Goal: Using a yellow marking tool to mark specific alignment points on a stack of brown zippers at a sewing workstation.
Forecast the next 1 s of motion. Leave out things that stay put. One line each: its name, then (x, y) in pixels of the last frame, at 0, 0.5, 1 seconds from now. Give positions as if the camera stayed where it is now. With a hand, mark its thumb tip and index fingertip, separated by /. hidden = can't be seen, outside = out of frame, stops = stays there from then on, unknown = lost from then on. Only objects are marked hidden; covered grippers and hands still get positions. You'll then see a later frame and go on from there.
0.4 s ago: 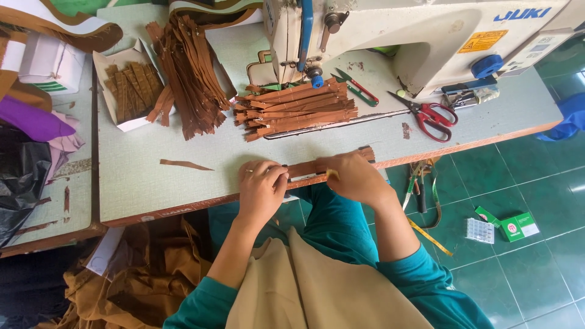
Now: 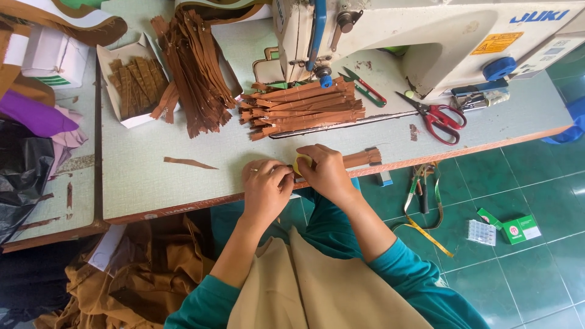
yellow marking chalk: (303, 164) (302, 166) (326, 160)
right hand: (302, 158)/(299, 151) (302, 160)/(299, 155) (334, 157)/(331, 155)

